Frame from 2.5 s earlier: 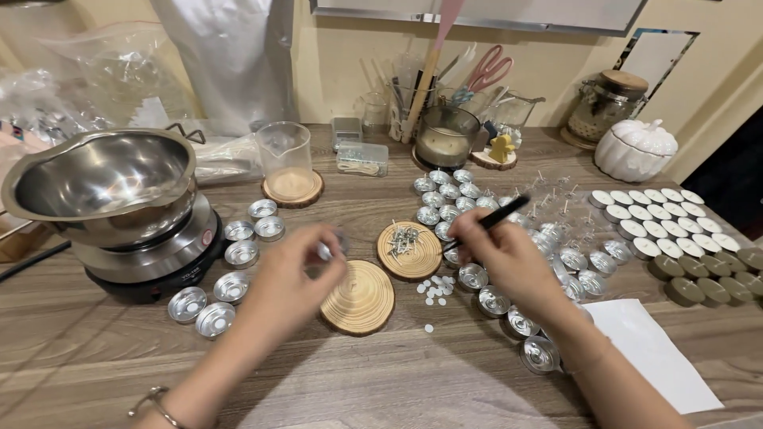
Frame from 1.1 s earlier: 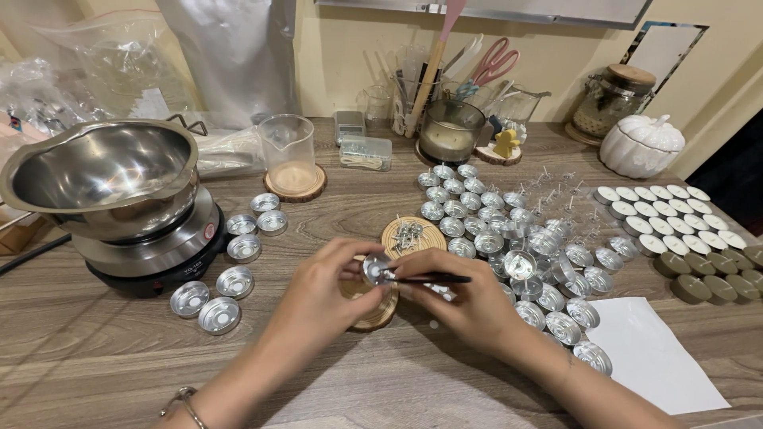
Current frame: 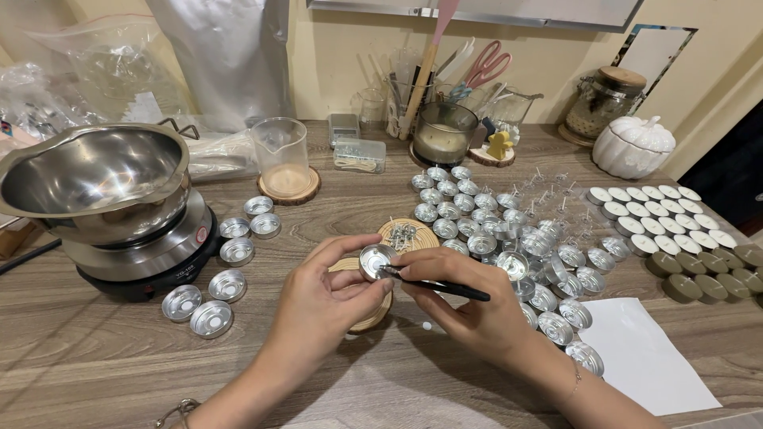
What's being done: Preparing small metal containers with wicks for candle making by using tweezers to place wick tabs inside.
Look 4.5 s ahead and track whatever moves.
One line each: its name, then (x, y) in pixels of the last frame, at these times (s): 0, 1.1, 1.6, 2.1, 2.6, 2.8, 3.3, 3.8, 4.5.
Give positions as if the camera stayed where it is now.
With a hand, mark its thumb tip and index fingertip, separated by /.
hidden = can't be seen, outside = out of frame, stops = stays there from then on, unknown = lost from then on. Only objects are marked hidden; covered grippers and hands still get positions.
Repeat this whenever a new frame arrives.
black tweezers: (436, 285) (460, 245) (455, 248) (444, 239) (422, 255) (418, 252) (425, 245) (457, 226) (431, 246)
short wick with metal tab: hidden hidden hidden hidden hidden hidden hidden (396, 237) (379, 267)
right hand: (409, 296)/(407, 274) (448, 271)/(441, 257) (439, 273)/(435, 258) (427, 259)/(422, 245) (417, 268)/(402, 254) (411, 268)/(396, 254) (412, 258)/(399, 245) (442, 240)/(435, 228) (417, 263)/(407, 251)

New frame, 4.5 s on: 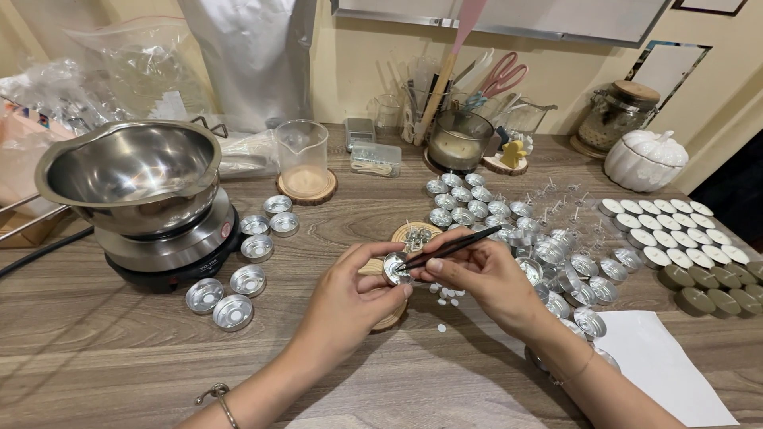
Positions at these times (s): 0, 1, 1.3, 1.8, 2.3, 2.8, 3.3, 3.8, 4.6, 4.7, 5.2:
black tweezers: (449, 248) (442, 257) (458, 245) (434, 253) (430, 259) (608, 204) (580, 226) (530, 225) (468, 280) (458, 292) (455, 296)
small aluminium tealight cup: (398, 268) (398, 267) (398, 263) (402, 286) (408, 291) (557, 225) (560, 240) hidden hidden hidden hidden
small aluminium tealight cup: (284, 223) (284, 223) (284, 223) (284, 223) (284, 223) (283, 223) (283, 222) (381, 264) (397, 268) stops
short wick with metal tab: (398, 267) (399, 268) (398, 265) (403, 286) (408, 292) (556, 226) hidden hidden hidden hidden hidden
left hand: (407, 291)/(402, 250) (403, 286)/(400, 249) (402, 286)/(401, 244) (398, 286)/(406, 266) (403, 294)/(400, 268) (304, 237)/(295, 214) (272, 243)/(273, 234) (401, 273)/(393, 263) (407, 288)/(398, 238) stops
right hand: (436, 264)/(426, 252) (427, 278)/(417, 261) (451, 251)/(437, 248) (412, 281)/(410, 283) (415, 287)/(415, 287) (572, 227)/(573, 220) (566, 248)/(578, 258) (540, 202)/(501, 226) (436, 293)/(440, 274) (422, 303)/(435, 279) (419, 300)/(426, 280)

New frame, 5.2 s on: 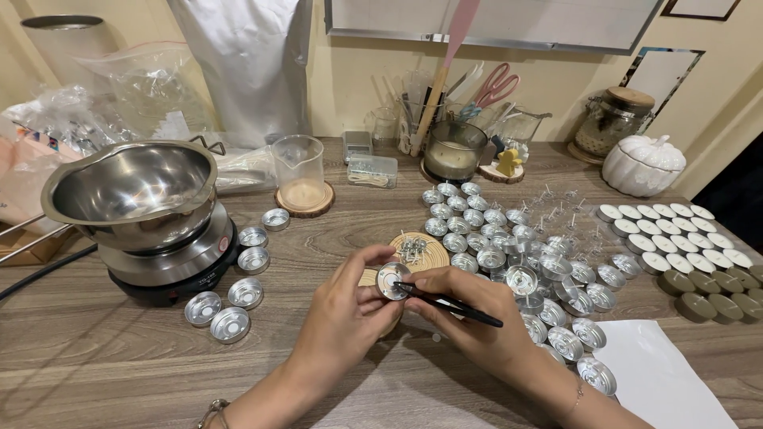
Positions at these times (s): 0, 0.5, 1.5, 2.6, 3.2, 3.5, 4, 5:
black tweezers: (448, 304) (449, 305) (448, 305) (598, 223) (563, 234) (485, 257) (478, 257) (460, 220)
small aluminium tealight cup: (393, 280) (394, 280) (395, 280) (382, 269) stops
left hand: (401, 301)/(392, 250) (401, 302)/(392, 248) (402, 301)/(393, 248) (391, 290)/(384, 242) (390, 288)/(382, 241) (391, 288)/(383, 240) stops
right hand: (413, 308)/(420, 288) (412, 308)/(420, 291) (412, 307)/(421, 291) (557, 224)/(563, 223) (533, 244)/(537, 250) (467, 269)/(470, 274) (454, 273)/(459, 271) (434, 236)/(442, 234)

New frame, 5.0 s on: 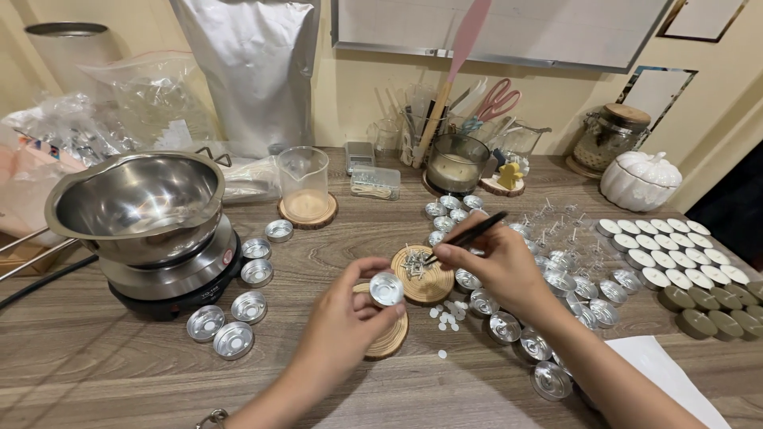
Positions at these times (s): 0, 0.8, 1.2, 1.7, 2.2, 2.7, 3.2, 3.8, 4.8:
black tweezers: (466, 236) (448, 273) (444, 277) (441, 280) (442, 274) (439, 275) (435, 280) (553, 224) (500, 240)
small aluminium tealight cup: (385, 288) (396, 297) (394, 298) (393, 296) (401, 296) (402, 308) (400, 308) (523, 250) (485, 285)
short wick with metal tab: (424, 262) (395, 297) (393, 299) (392, 294) (401, 298) (402, 308) (400, 310) hidden hidden
left hand: (402, 307)/(387, 261) (414, 320)/(392, 269) (408, 319)/(390, 264) (405, 315)/(397, 269) (413, 322)/(401, 248) (399, 309)/(386, 264) (392, 306)/(375, 264) (385, 300)/(375, 250) (373, 291)/(367, 282)
right hand: (440, 252)/(447, 250) (430, 279)/(430, 279) (425, 286)/(426, 282) (416, 293)/(417, 282) (414, 293)/(412, 287) (415, 305)/(411, 301) (408, 304)/(407, 301) (533, 248)/(533, 243) (480, 243)/(483, 237)

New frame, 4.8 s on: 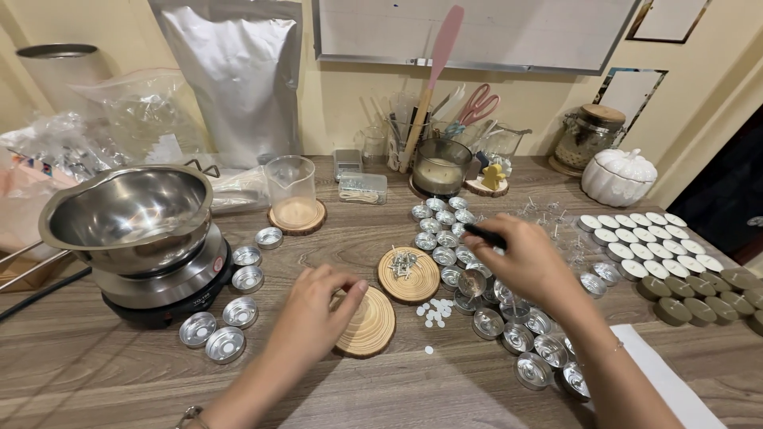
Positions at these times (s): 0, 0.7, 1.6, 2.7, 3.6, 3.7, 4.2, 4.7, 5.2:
black tweezers: (485, 236) (431, 249) (426, 235) (418, 267) (475, 230) (469, 236) (474, 238) (436, 266) (463, 255)
small aluminium tealight cup: (247, 279) (247, 279) (247, 279) (247, 279) (247, 279) (247, 279) (247, 279) (247, 279) (294, 280)
short wick with metal tab: hidden hidden hidden (382, 283) (376, 280) (376, 278) (374, 282) (415, 276) (412, 289)
left hand: (364, 290)/(359, 282) (344, 277)/(337, 270) (362, 295)/(360, 280) (380, 297)/(382, 281) (373, 290)/(375, 290) (374, 287)/(377, 288) (372, 291)/(376, 287) (401, 290)/(396, 281) (263, 282)/(264, 281)
right hand: (467, 240)/(470, 234) (427, 261)/(428, 258) (424, 252)/(428, 251) (390, 275)/(399, 276) (458, 234)/(444, 245) (455, 236)/(441, 248) (467, 226)/(446, 241) (420, 275)/(418, 273) (439, 260)/(439, 258)

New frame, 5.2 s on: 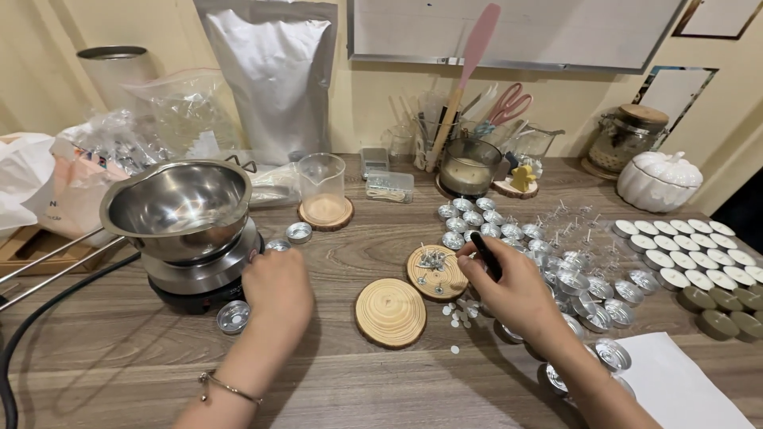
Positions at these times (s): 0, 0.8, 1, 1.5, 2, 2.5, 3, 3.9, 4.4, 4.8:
black tweezers: (485, 256) (481, 269) (467, 282) (454, 295) (456, 293) (497, 256) (481, 279) (493, 253) (458, 255) (440, 269)
small aluminium tealight cup: (321, 274) (414, 279) (413, 277) (412, 274) (411, 277) (400, 268) (387, 259) (394, 263) (397, 267) (406, 273)
short wick with metal tab: (439, 287) (439, 287) (439, 287) (439, 287) (439, 287) (439, 287) (439, 287) (439, 287) (420, 280) (408, 275)
left hand: (287, 276)/(288, 275) (418, 304)/(412, 259) (417, 302)/(416, 256) (416, 297)/(413, 253) (416, 298)/(412, 254) (410, 287)/(402, 247) (397, 276)/(383, 237) (405, 282)/(391, 245) (406, 286)/(397, 251) (414, 295)/(409, 259)
right hand: (461, 261)/(461, 259) (463, 280)/(462, 265) (451, 298)/(444, 284) (436, 305)/(428, 293) (438, 308)/(431, 293) (475, 267)/(473, 259) (472, 294)/(465, 283) (474, 278)/(468, 273) (440, 270)/(438, 264) (415, 279)/(415, 272)

